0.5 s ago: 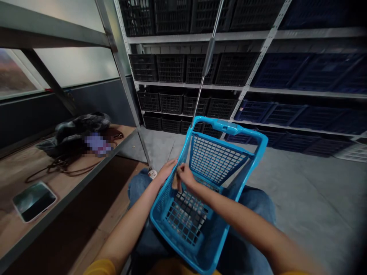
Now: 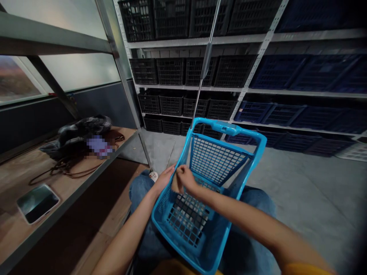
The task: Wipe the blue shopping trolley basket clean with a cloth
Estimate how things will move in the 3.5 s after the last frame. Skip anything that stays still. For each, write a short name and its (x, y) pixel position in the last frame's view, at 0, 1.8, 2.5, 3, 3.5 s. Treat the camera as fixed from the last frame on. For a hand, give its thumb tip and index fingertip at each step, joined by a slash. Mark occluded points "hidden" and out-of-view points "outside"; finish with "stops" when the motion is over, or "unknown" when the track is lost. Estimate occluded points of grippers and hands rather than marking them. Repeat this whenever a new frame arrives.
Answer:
blue shopping trolley basket: (205, 192) (211, 182) (214, 181) (215, 179) (216, 178)
small brown cloth: (177, 183) (187, 163) (191, 155) (191, 153) hidden
left hand: (176, 167)/(179, 165) (187, 168)/(185, 161) stops
right hand: (179, 169)/(178, 168) (188, 157)/(189, 156) (191, 151)/(192, 150) (192, 148)/(192, 147) (189, 155)/(188, 156)

